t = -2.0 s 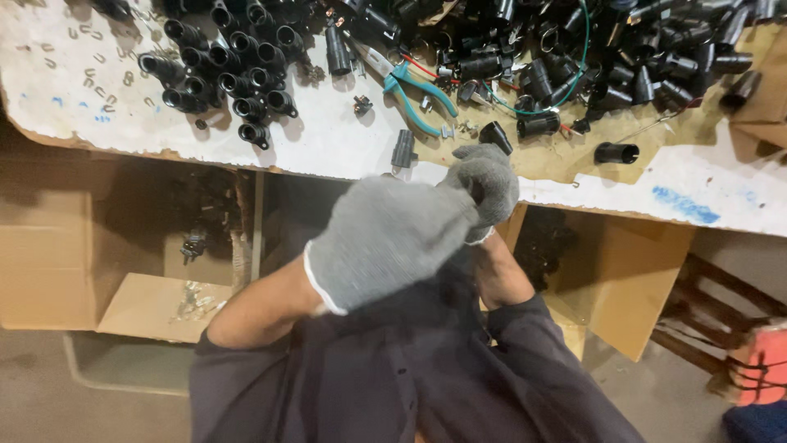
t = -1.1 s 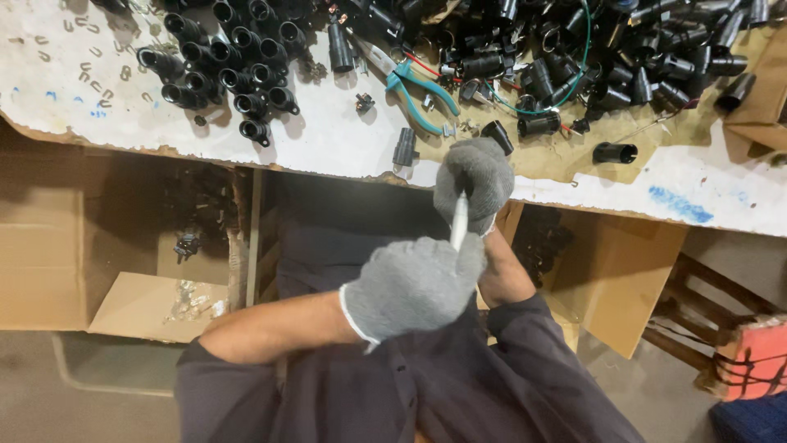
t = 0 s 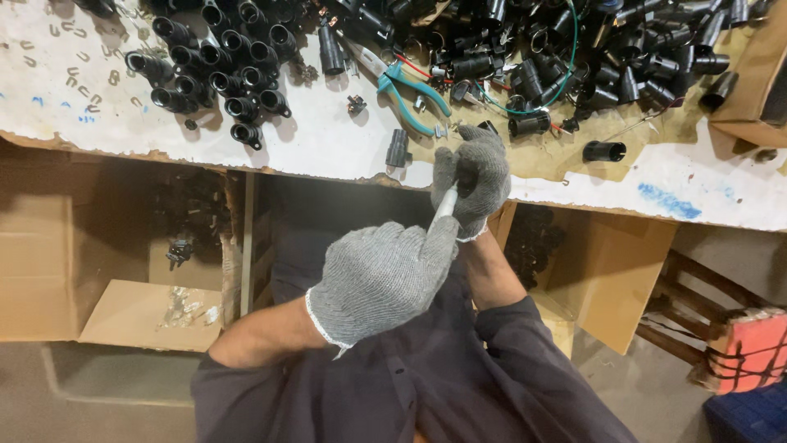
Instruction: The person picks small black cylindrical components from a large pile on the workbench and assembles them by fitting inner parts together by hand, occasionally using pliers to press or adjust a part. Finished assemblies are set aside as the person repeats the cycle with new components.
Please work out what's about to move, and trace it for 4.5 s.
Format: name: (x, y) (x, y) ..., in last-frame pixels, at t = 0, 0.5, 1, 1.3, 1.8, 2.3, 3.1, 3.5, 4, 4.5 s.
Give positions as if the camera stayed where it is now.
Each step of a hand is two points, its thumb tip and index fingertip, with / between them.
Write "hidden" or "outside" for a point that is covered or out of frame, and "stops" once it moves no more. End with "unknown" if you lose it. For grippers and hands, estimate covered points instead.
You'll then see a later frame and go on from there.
grey pen-shaped screwdriver: (445, 209) (448, 213) (447, 210) (448, 209) (453, 213) (451, 207) (448, 198) (380, 93) (380, 62) (368, 84)
black cylindrical socket housing: (466, 182) (466, 180) (466, 180) (465, 179) (457, 181) (460, 189) (452, 162) (506, 137) (527, 119) (561, 142)
inner part with blue band and metal tip: hidden hidden hidden hidden hidden hidden hidden hidden (534, 108) (414, 163)
left hand: (439, 253)/(447, 217) (441, 256)/(451, 218) (436, 251)/(449, 213) (440, 252)/(451, 216) (456, 254)/(461, 221) (448, 201)/(446, 204) (459, 234)/(462, 206) (393, 161)/(377, 122) (409, 122)/(403, 86) (414, 172)/(408, 152)
right hand: (442, 148)/(467, 146) (442, 148)/(464, 146) (443, 147)/(462, 149) (442, 148)/(461, 149) (435, 153)/(452, 157) (421, 173)/(446, 164) (437, 138)/(442, 138) (556, 125)/(566, 93) (602, 91)/(585, 39) (590, 123)/(592, 88)

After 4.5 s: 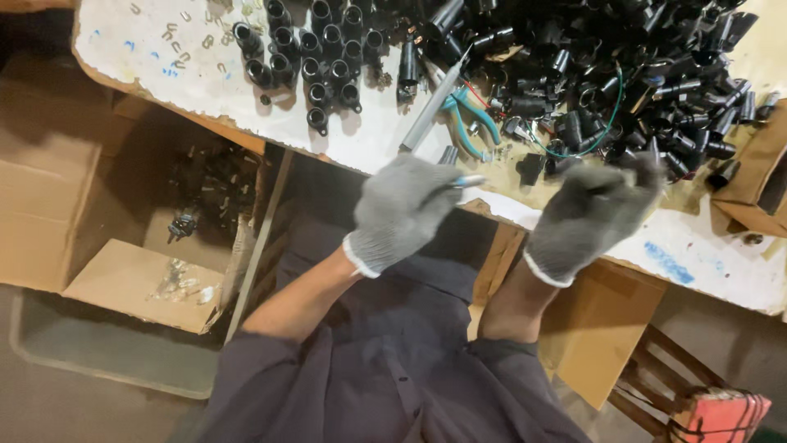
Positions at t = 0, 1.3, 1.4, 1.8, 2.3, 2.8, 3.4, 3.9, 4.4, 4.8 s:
inner part with blue band and metal tip: (465, 182) (475, 190) (476, 180) (480, 176) (485, 168) (482, 155) hidden hidden hidden (488, 138)
left hand: (462, 191)/(463, 171) (451, 195)/(462, 185) (457, 189)/(464, 177) (468, 185)/(470, 172) (471, 179)/(479, 162) (463, 166)/(477, 145) (462, 158)/(454, 140) (458, 163)/(461, 141) (462, 144)/(463, 122) (470, 147)/(469, 122)
right hand: (629, 179)/(634, 150) (465, 190)/(464, 187) (473, 180)/(467, 180) (477, 188)/(472, 175) (486, 168)/(476, 167) (482, 160)/(482, 150) (470, 162)/(475, 145) (464, 159)/(468, 147) (484, 137)/(479, 127) (491, 143)/(490, 136)

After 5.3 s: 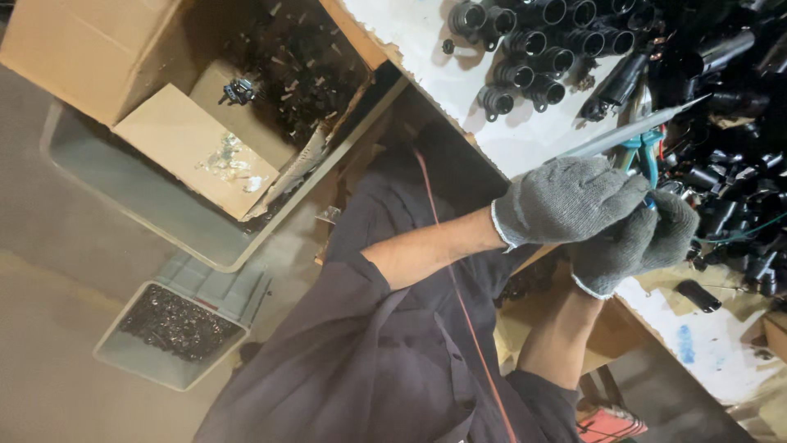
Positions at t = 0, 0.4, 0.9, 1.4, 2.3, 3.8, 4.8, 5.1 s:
grey pen-shaped screwdriver: (621, 135) (621, 135) (621, 135) (621, 135) (621, 135) (621, 135) (652, 115) (645, 103)
inner part with blue band and metal tip: (649, 203) (648, 203) (647, 202) (642, 197) (619, 191) (626, 192) (736, 230) (720, 243)
left hand: (613, 200)/(643, 182) (610, 203)/(641, 182) (612, 198)/(640, 180) (623, 204)/(656, 182) (590, 189)/(625, 188) (609, 195)/(627, 187) (620, 155)/(648, 138) (608, 130)/(646, 105)
right hand: (656, 206)/(652, 198) (648, 207)/(645, 201) (646, 208)/(644, 197) (631, 202)/(635, 189) (606, 192)/(605, 180) (621, 203)/(632, 177) (728, 224)/(758, 227) (723, 255)/(720, 223)

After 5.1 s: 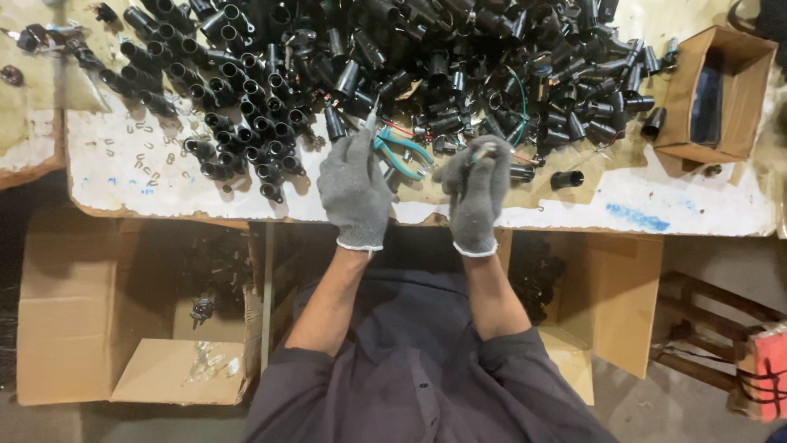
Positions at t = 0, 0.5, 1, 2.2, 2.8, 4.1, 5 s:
grey pen-shaped screwdriver: (369, 128) (420, 174) (426, 181) (429, 182) (431, 179) (408, 179) (399, 182)
inner part with blue band and metal tip: (484, 153) (448, 148) (443, 148) (453, 152) (447, 152) (435, 158) (417, 162)
left hand: (373, 155)/(365, 129) (407, 213)/(407, 189) (421, 218)/(422, 188) (429, 217)/(425, 192) (438, 211)/(437, 180) (390, 225)/(409, 199) (389, 228)/(405, 204)
right hand: (491, 157)/(475, 143) (442, 157)/(445, 139) (442, 161)/(450, 128) (450, 155)/(471, 125) (433, 160)/(461, 126) (434, 167)/(442, 152) (424, 171)/(432, 159)

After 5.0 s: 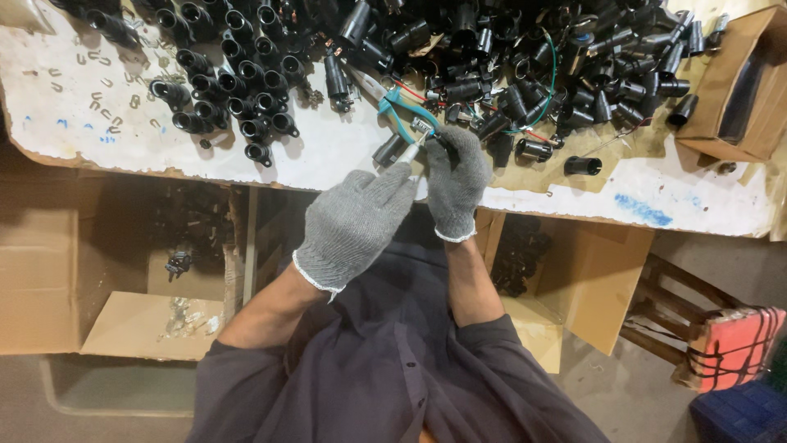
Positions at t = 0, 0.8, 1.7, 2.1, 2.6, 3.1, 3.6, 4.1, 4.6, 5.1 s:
grey pen-shaped screwdriver: (408, 155) (409, 156) (349, 95) (351, 80) (348, 114) stops
inner part with blue band and metal tip: (424, 128) (423, 129) (427, 129) (463, 124) (386, 202) hidden hidden hidden hidden hidden
black tapered cylindrical socket: (390, 150) (390, 150) (390, 150) (390, 150) (390, 150) (384, 155) (482, 132) (471, 139) (458, 192) (412, 205)
left hand: (390, 203)/(411, 179) (397, 198)/(414, 172) (363, 141)/(366, 125) (391, 142)/(384, 114) (389, 204)/(377, 186) (278, 202)/(260, 192) (396, 137)/(383, 136) (402, 170)/(413, 155) (407, 188)/(400, 169) (402, 196)/(412, 173)
right hand: (431, 139)/(441, 127) (430, 140)/(437, 131) (433, 140)/(444, 127) (467, 133)/(473, 119) (378, 210)/(366, 199) (388, 170)/(392, 149) (492, 135)/(485, 110) (495, 135)/(477, 124) (495, 180)/(462, 171) (426, 200)/(409, 199)

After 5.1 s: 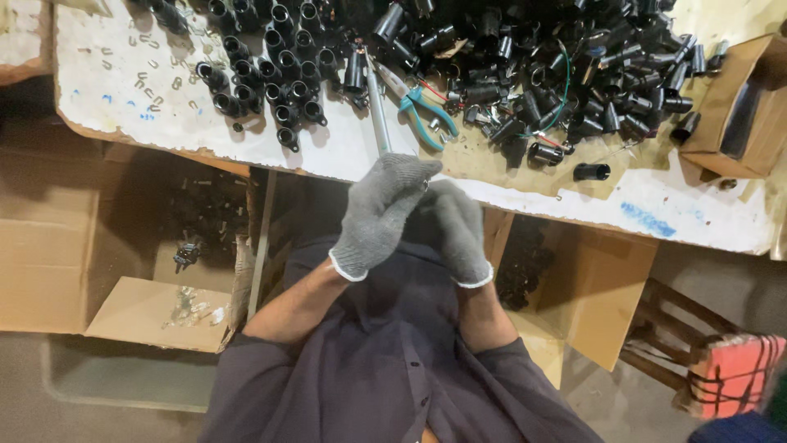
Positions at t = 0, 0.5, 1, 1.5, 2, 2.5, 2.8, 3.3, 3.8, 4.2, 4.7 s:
black tapered cylindrical socket: (427, 203) (422, 208) (448, 215) hidden hidden hidden hidden hidden hidden hidden hidden
left hand: (421, 189)/(432, 167) (408, 203)/(407, 186) (436, 211)/(431, 195) (444, 231)/(448, 218) (311, 177)/(301, 165) (244, 130)/(226, 112) (406, 170)/(418, 152) (447, 152)/(435, 142) (441, 152)/(439, 143) (428, 183)/(419, 173) (384, 188)/(373, 178)
right hand: (440, 198)/(424, 197) (445, 197)/(426, 198) (471, 192)/(448, 194) (476, 186)/(440, 205) (414, 199)/(406, 178) (504, 156)/(506, 150) (463, 144)/(467, 132) (527, 166)/(537, 158) (489, 127)/(511, 128) (477, 136)/(508, 117) (433, 164)/(462, 133)

